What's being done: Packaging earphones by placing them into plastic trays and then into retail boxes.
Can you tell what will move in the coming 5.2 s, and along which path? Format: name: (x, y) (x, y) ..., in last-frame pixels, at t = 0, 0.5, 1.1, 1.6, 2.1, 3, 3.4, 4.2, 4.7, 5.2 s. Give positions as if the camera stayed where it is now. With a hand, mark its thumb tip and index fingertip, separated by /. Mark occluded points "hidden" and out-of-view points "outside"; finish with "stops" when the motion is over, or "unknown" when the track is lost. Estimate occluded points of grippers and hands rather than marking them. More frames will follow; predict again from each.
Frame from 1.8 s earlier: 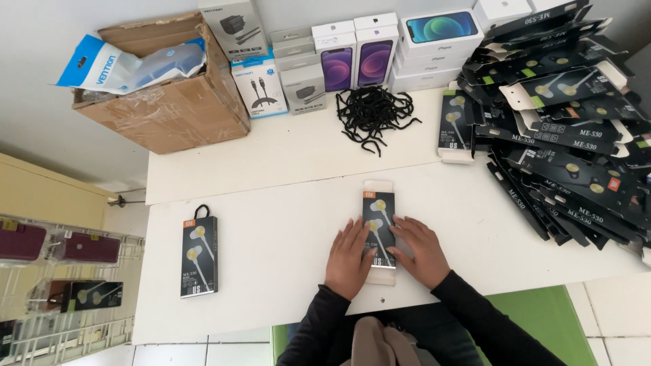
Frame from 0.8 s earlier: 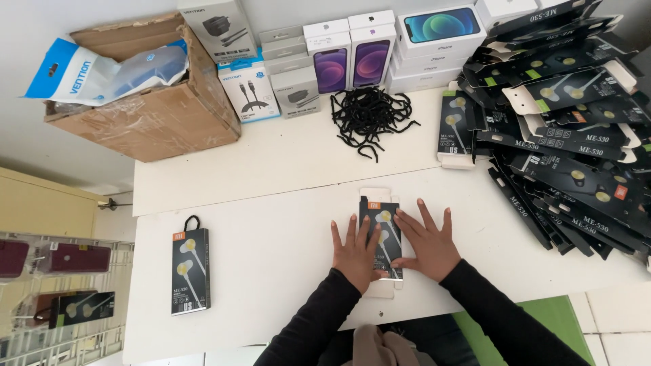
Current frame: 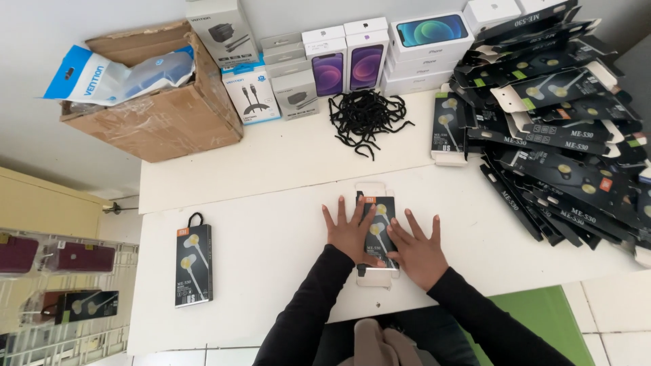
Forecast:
black ME-530 earphone box: (377, 234) (375, 234) (371, 234) (372, 234) (373, 236) (375, 235) (373, 237) (373, 235) (377, 236) (370, 253)
left hand: (384, 267)/(374, 208) (379, 258)/(363, 226) (374, 259)/(366, 230) (396, 268)/(372, 227) (396, 268)/(371, 226) (395, 268)/(372, 226) (396, 271)/(371, 232) (394, 268)/(370, 226) (394, 265)/(367, 226) (367, 259)/(350, 235)
right hand: (385, 254)/(388, 228) (389, 252)/(392, 225) (382, 260)/(380, 238) (383, 240)/(378, 217) (378, 221)/(373, 198) (360, 219)/(350, 197) (384, 257)/(389, 214) (370, 186)/(388, 156) (393, 229)/(385, 219) (372, 256)/(366, 235)

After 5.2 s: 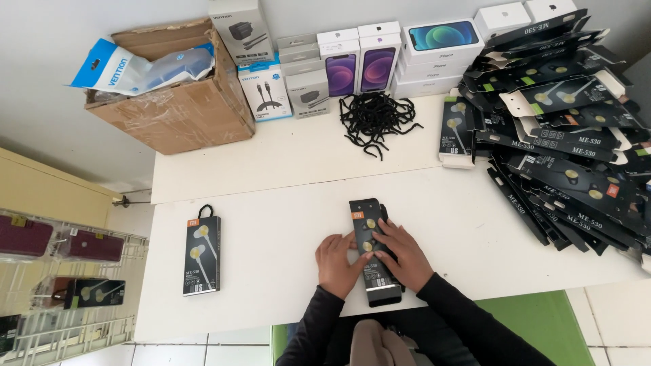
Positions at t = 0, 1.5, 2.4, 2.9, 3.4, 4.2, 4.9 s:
black ME-530 earphone box: (375, 251) (373, 247) (370, 244) (390, 249) (374, 248) (379, 246) (379, 249)
left hand: (372, 256)/(356, 232) (380, 284)/(362, 232) (385, 277)/(359, 233) (379, 256)/(364, 228) (375, 255)/(344, 226) (377, 239)/(367, 224) (378, 238)/(367, 209)
right hand: (376, 254)/(371, 233) (372, 204)/(386, 167) (378, 301)/(392, 247) (413, 251)/(416, 221) (385, 236)/(397, 201) (376, 229)/(376, 192) (376, 230)/(372, 209)

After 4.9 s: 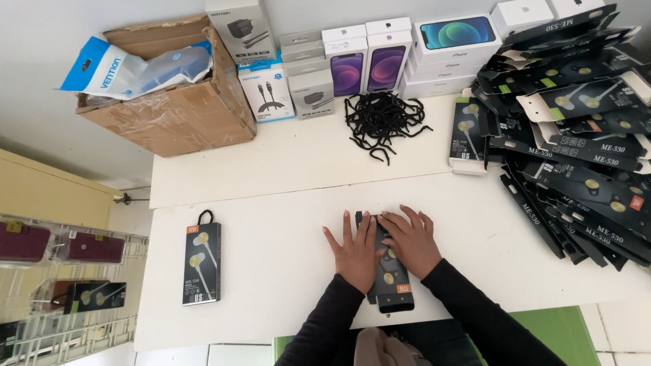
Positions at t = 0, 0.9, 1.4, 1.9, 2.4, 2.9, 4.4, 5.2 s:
black ME-530 earphone box: (387, 260) (388, 262) (387, 263) (388, 266) (389, 270) (391, 272) (373, 243) (384, 269)
left hand: (385, 249)/(374, 219) (380, 221)/(371, 215) (376, 222)/(368, 215) (380, 225)/(375, 220) (369, 233)/(366, 225) (367, 231)/(364, 230) (366, 262)/(337, 227) (371, 263)/(353, 230)
right hand: (383, 240)/(379, 218) (385, 237)/(391, 220) (389, 236)/(391, 219) (388, 220)/(390, 215) (391, 227)/(391, 222) (391, 230)/(391, 224) (395, 261)/(401, 238) (400, 262)/(408, 243)

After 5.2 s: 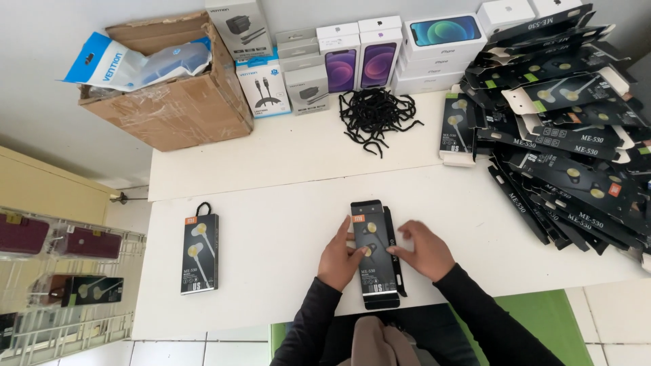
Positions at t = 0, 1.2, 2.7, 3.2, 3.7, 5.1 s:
black ME-530 earphone box: (376, 254) (381, 264) (384, 266) (382, 264) (379, 262) (376, 253)
left hand: (364, 248)/(347, 217) (372, 246)/(365, 217) (388, 251)/(376, 219) (386, 250)/(373, 219) (382, 237)/(364, 208) (359, 224)/(349, 202)
right hand: (392, 248)/(400, 231) (381, 234)/(376, 218) (388, 231)/(390, 220) (383, 220)/(388, 213) (387, 221)/(392, 218) (382, 228)/(382, 208)

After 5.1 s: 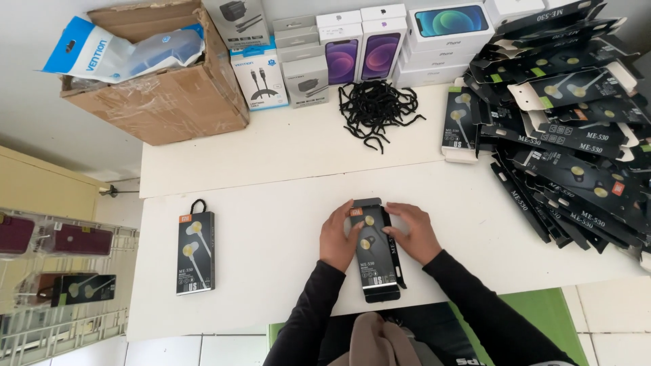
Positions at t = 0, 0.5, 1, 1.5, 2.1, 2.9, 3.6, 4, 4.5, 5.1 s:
black ME-530 earphone box: (375, 250) (375, 251) (374, 252) (374, 252) (374, 252) (369, 240) (369, 249) (384, 259) (376, 258) (363, 243)
small bunch of black cords: hidden hidden hidden (368, 125) (421, 146) (429, 235) stops
single short black cord: hidden hidden hidden hidden hidden hidden (443, 242) (440, 251) (436, 264) (428, 281)
left hand: (360, 223)/(350, 201) (367, 197)/(366, 186) (365, 145)/(369, 138) (365, 130)/(366, 125) (415, 162)/(418, 161) (407, 254)/(399, 228) (400, 264)/(362, 221) (418, 293)/(371, 227) (378, 257)/(391, 236) (354, 232)/(331, 200)
right hand: (384, 228)/(385, 207) (389, 191)/(385, 187) (373, 144)/(373, 137) (371, 126)/(370, 123) (423, 160)/(422, 159) (441, 242)/(440, 242) (437, 247)/(447, 230) (406, 269)/(394, 267) (405, 255)/(405, 246) (397, 267)/(407, 284)

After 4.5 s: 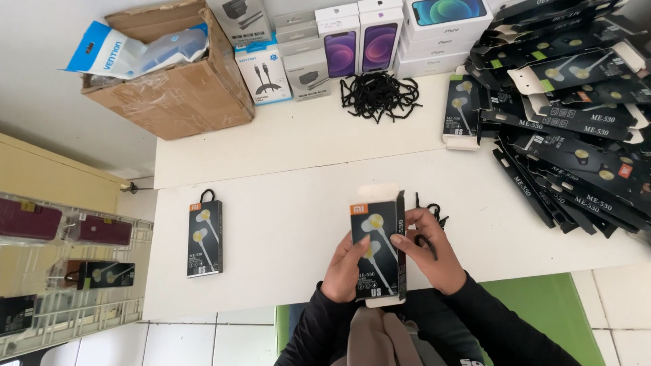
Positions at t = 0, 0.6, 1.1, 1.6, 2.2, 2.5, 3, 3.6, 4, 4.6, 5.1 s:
black ME-530 earphone box: (377, 246) (365, 232) (395, 202) (419, 250) (419, 289) (387, 212) (363, 212) (392, 239) (383, 256) (393, 245) (392, 251)
single short black cord: (426, 244) (420, 261) (441, 240) (438, 266) (424, 261) (418, 258) (410, 228) hidden hidden hidden hidden
left hand: (369, 237)/(382, 218) (347, 214)/(326, 184) (389, 253)/(363, 201) (360, 235)/(371, 225) (368, 253)/(378, 249) (375, 239)/(369, 234) (359, 232)/(356, 221) (369, 240)/(360, 206) (366, 237)/(347, 210) (366, 248)/(357, 223) (359, 247)/(367, 236)
right hand: (395, 235)/(397, 227) (390, 248)/(400, 265) (399, 220)/(400, 229) (403, 247)/(399, 243) (406, 261)/(397, 248) (387, 241)/(400, 240) (416, 225)/(407, 216) (402, 233)/(398, 217) (408, 233)/(395, 230) (412, 237)/(416, 212) (402, 243)/(398, 230)

